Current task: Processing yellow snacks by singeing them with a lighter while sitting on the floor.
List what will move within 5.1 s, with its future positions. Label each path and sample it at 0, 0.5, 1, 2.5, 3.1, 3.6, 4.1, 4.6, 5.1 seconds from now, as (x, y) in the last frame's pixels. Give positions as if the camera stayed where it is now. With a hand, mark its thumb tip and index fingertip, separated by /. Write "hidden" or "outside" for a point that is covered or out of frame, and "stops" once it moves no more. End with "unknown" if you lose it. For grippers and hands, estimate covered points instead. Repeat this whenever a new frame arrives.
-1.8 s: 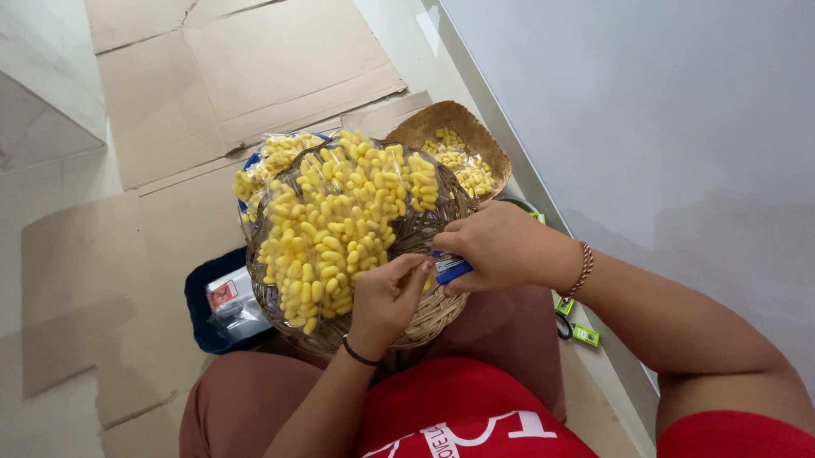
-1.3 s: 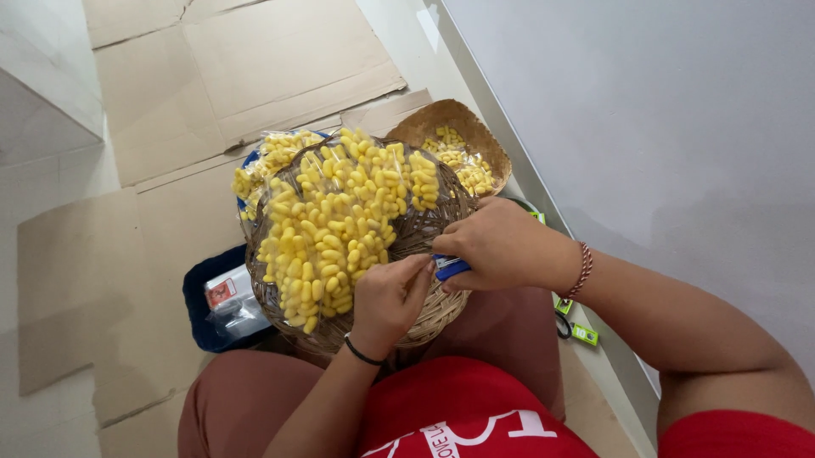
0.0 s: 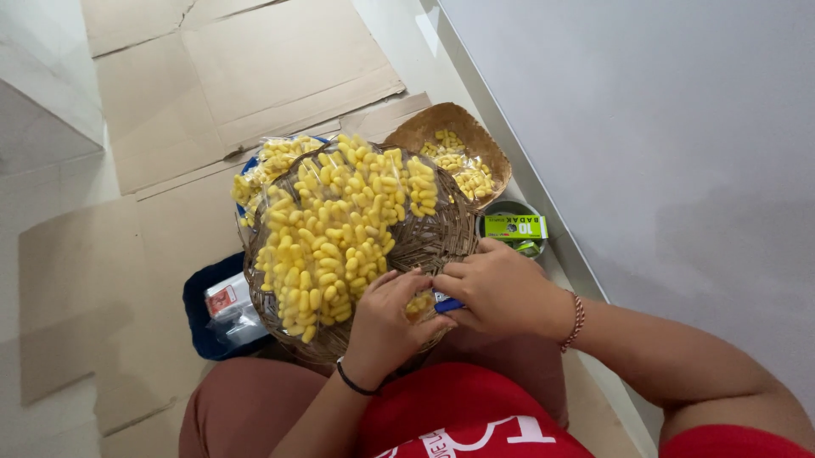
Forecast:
blue stapler: (446, 302) (444, 298) (439, 292) (412, 254) stops
small clear packet of yellow snacks: (418, 303) (417, 302) (415, 297) (414, 262) (418, 265) (425, 263) (424, 268) (430, 273) (435, 274)
left hand: (455, 326)/(433, 283) (447, 321)/(429, 282) (445, 323)/(428, 270) (381, 264)/(381, 254) (387, 267)/(385, 261) (396, 270)/(396, 269) (393, 270)/(390, 272) (398, 275)/(397, 274) (405, 279)/(401, 278)
right hand: (449, 316)/(454, 290) (447, 312)/(447, 287) (434, 307)/(442, 279) (428, 262)/(415, 249) (432, 258)/(426, 254) (427, 275)/(425, 262) (437, 276)/(428, 260) (430, 295)/(422, 276) (425, 301)/(422, 273)

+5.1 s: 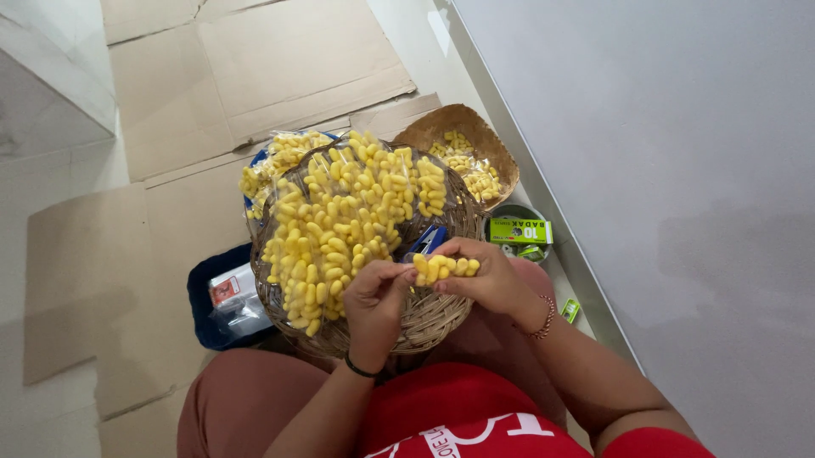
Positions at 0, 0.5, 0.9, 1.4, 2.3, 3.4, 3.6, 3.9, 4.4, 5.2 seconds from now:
small clear packet of yellow snacks: (443, 267) (447, 269) (442, 270) (445, 259) (447, 282) (431, 264) (420, 269) (424, 267) (444, 268) (475, 180)
left hand: (413, 271)/(410, 270) (416, 270)/(414, 266) (397, 267)/(403, 238) (411, 272)/(397, 239) (418, 283)/(424, 271) (399, 280)/(378, 241) (396, 268)/(388, 249) (397, 271)/(393, 259) (422, 292)/(428, 278) (397, 295)/(392, 271)
right hand: (433, 294)/(431, 265) (442, 291)/(433, 255) (449, 278)/(435, 266) (490, 246)/(449, 224) (433, 311)/(427, 292) (435, 281)/(428, 248) (432, 277)/(421, 249) (461, 274)/(438, 227) (438, 296)/(432, 280) (476, 192)/(498, 170)

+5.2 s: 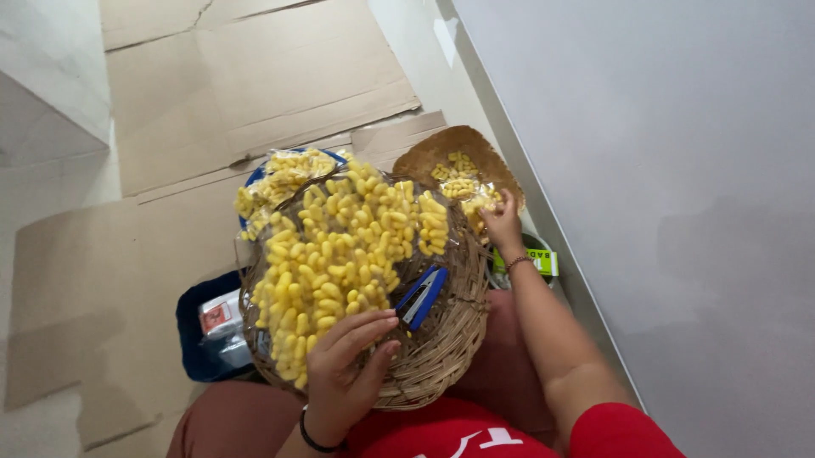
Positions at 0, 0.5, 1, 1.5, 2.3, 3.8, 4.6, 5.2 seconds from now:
small clear packet of yellow snacks: (481, 206) (495, 217) (470, 230) stops
small clear packet of yellow snacks: (432, 224) (432, 224) (432, 224) (432, 224) (391, 308) (403, 326) (397, 316) (398, 320)
left hand: (398, 347)/(394, 322) (300, 368)/(282, 343) (300, 386)/(287, 363) (310, 384)/(299, 361) (405, 337)/(390, 303) (415, 346)/(406, 318) (411, 337)/(401, 309) (413, 339)/(405, 312)
right hand: (480, 211)/(503, 189) (495, 224)/(501, 203) (507, 184)/(499, 177) (452, 191)/(449, 188) (434, 307)/(425, 282) (430, 337)/(421, 323) (423, 330)/(416, 319) (421, 338)/(412, 323)

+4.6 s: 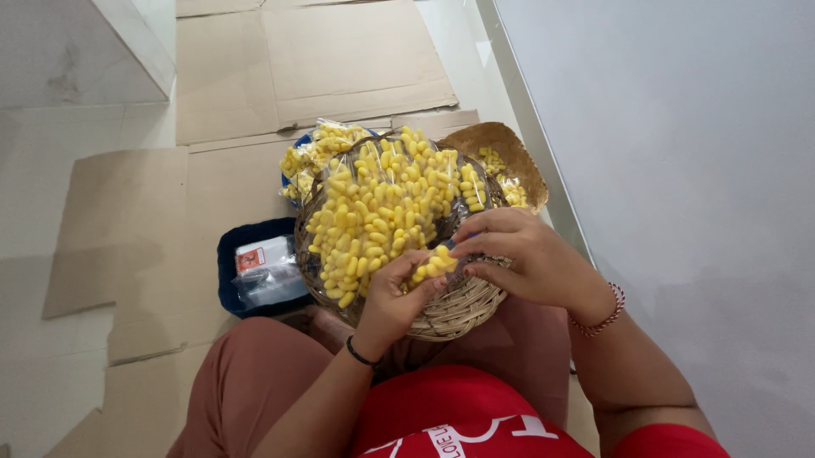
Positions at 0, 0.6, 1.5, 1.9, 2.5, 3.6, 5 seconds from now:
small clear packet of yellow snacks: (436, 263) (436, 268) (438, 271) (438, 269) (444, 277) (443, 278) (437, 283)
left hand: (446, 283)/(439, 259) (447, 286)/(441, 264) (446, 285)/(439, 264) (452, 291)/(444, 265) (455, 297)/(451, 268) (462, 288)/(459, 271) (451, 275)/(445, 267)
right hand: (466, 267)/(461, 257) (463, 274)/(456, 260) (466, 275)/(468, 268) (468, 273)/(459, 263) (467, 268)/(466, 267) (459, 287)/(457, 273) (459, 275)/(461, 275)

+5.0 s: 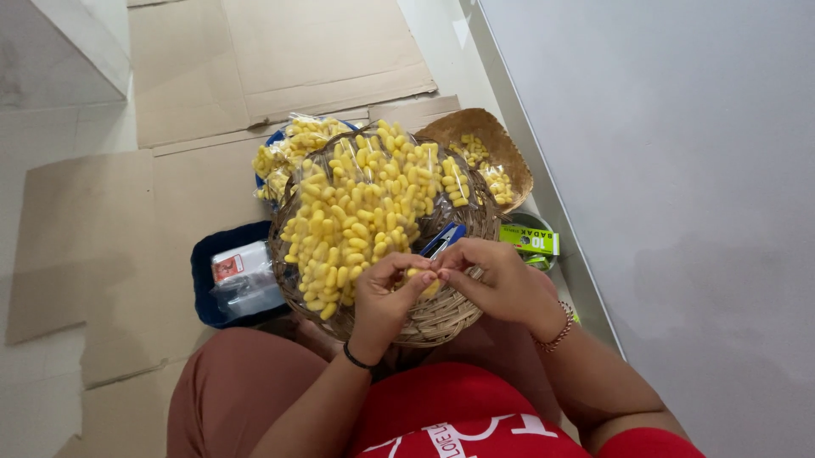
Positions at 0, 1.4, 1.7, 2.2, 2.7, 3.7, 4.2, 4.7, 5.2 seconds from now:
blue stapler: (443, 242) (443, 242) (443, 242) (443, 242) (434, 263) (471, 282) stops
small clear packet of yellow snacks: (424, 281) (426, 291) (426, 295) (411, 292) (407, 292) (422, 286) (427, 287) (427, 287) (443, 281)
left hand: (436, 275)/(430, 267) (423, 269)/(427, 272) (441, 284)/(434, 271) (427, 281)/(420, 274) (425, 281)/(416, 276) (442, 288)/(439, 283) (446, 290)/(445, 286) (448, 289)/(448, 283) (465, 292)/(456, 288)
right hand: (444, 276)/(446, 276) (438, 280)/(443, 278) (439, 280)/(446, 283) (454, 258)/(459, 260) (438, 284)/(428, 246) (473, 317)/(471, 264) (472, 313)/(467, 272) (468, 304)/(468, 272) (475, 294)/(478, 270)

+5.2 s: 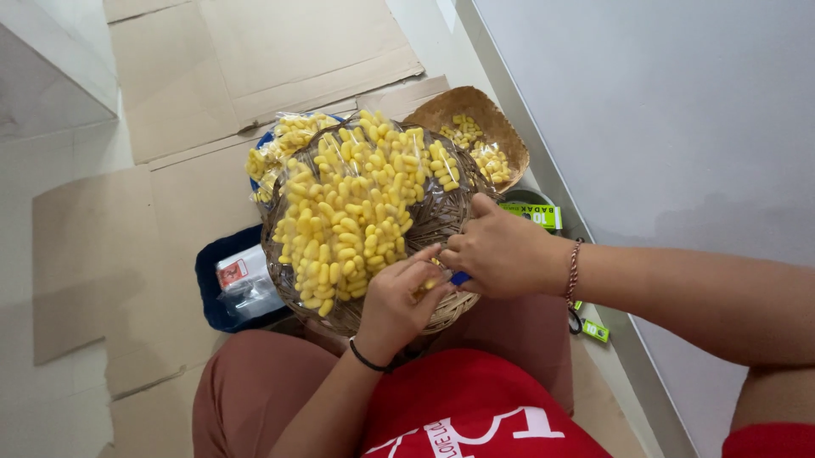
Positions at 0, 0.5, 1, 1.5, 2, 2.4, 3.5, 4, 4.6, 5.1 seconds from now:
blue stapler: (457, 275) (458, 272) (466, 247) (461, 247) (463, 257) (461, 273) (458, 278) (484, 264) (462, 273) (460, 273)
small clear packet of yellow snacks: (429, 276) (429, 279) (420, 288) (421, 286) (426, 283) (415, 285) (421, 279) (419, 271) (429, 275) (428, 279)
left hand: (452, 285)/(442, 282) (455, 285)/(442, 280) (440, 276)/(431, 270) (428, 268)/(429, 261) (430, 272)/(433, 269) (434, 273)/(438, 270) (442, 284)/(442, 273) (435, 272)/(440, 269) (441, 278)/(442, 273) (458, 295)/(448, 263)
right hand: (465, 285)/(466, 261) (462, 285)/(466, 255) (460, 279)/(450, 248) (444, 273)/(445, 257) (452, 283)/(451, 259) (454, 311)/(464, 255) (457, 305)/(465, 269) (481, 299)/(486, 251) (463, 304)/(464, 263) (453, 296)/(463, 263)

